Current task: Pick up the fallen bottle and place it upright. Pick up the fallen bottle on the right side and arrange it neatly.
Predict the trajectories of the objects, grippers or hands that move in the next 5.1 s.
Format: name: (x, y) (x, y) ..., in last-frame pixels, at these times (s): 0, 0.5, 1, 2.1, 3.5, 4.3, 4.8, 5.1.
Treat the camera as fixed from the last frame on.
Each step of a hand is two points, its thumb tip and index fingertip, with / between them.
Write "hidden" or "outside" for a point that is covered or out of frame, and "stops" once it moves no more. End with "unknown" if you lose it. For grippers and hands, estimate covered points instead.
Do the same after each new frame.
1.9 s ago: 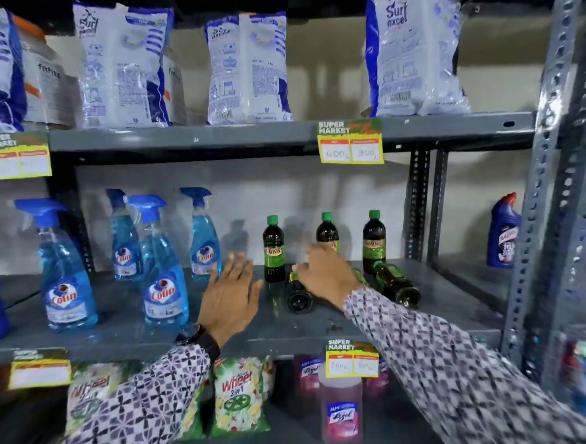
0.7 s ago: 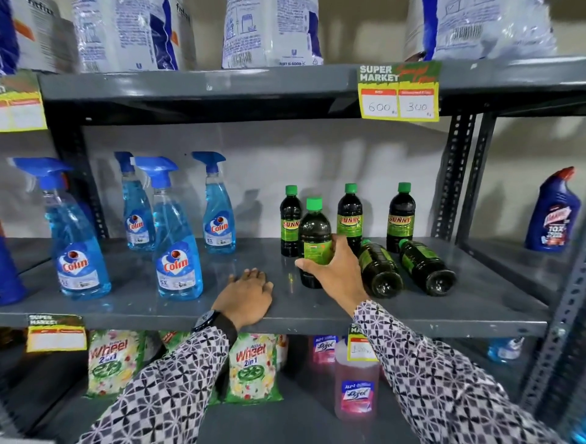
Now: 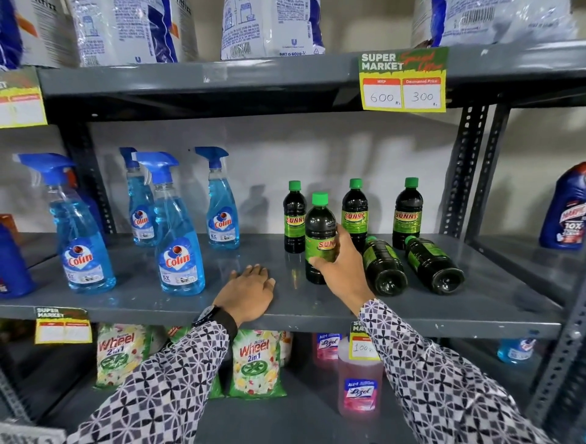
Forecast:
dark Sunny bottle with green cap: (320, 240) (319, 241) (316, 257) stops
dark Sunny bottle with green cap: (384, 266) (384, 266) (384, 266) (384, 269) (378, 239) (379, 239) (387, 259) (388, 259)
left hand: (269, 279)/(264, 267) (269, 279)/(264, 267) (267, 282)/(265, 272) (282, 282)/(279, 280) (283, 278)/(280, 267) (282, 280)/(278, 268) stops
right hand: (311, 261)/(330, 224) (303, 262)/(332, 223) (303, 292)/(317, 259) (365, 262)/(382, 256) (362, 255)/(392, 222) (363, 258)/(383, 232) (375, 291)/(388, 256) (377, 291)/(390, 255)

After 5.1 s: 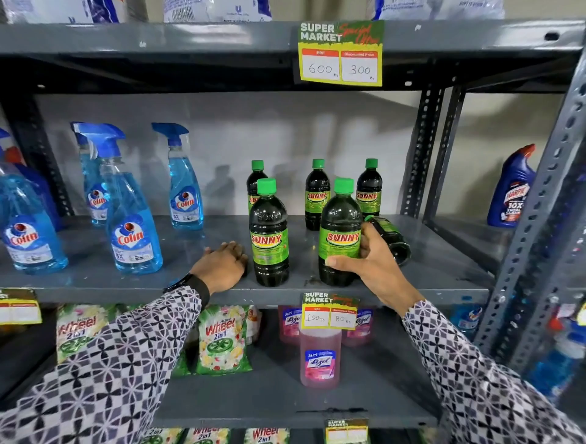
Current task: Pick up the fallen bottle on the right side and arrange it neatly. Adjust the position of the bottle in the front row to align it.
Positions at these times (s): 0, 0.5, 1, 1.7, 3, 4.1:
dark Sunny bottle with green cap: (391, 240) (391, 240) (378, 242) (403, 212) (411, 234) (410, 234)
left hand: (241, 260)/(241, 246) (243, 256)/(243, 243) (244, 258)/(243, 248) (240, 258)/(241, 245) (243, 260)/(243, 248) (254, 268)/(255, 235)
right hand: (328, 265)/(343, 231) (399, 206)/(403, 203) (359, 230)/(375, 237) (382, 222)/(415, 209) (386, 268)/(419, 234) (270, 270)/(282, 235)

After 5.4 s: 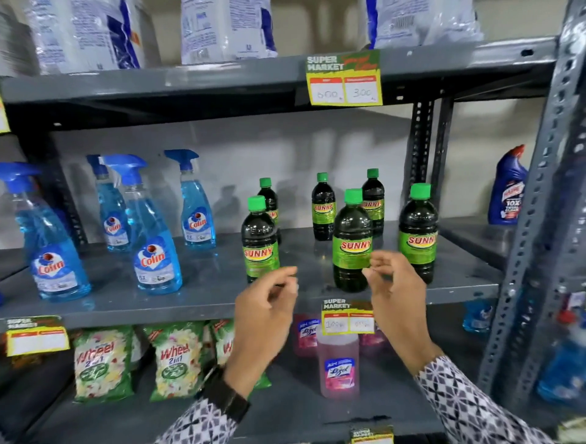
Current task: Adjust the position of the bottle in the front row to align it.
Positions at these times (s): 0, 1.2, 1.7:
left hand: (292, 286)/(296, 267) (337, 272)/(318, 237) (414, 259)/(395, 228)
right hand: (368, 270)/(369, 254) (359, 278)/(362, 243) (421, 265)/(430, 233)

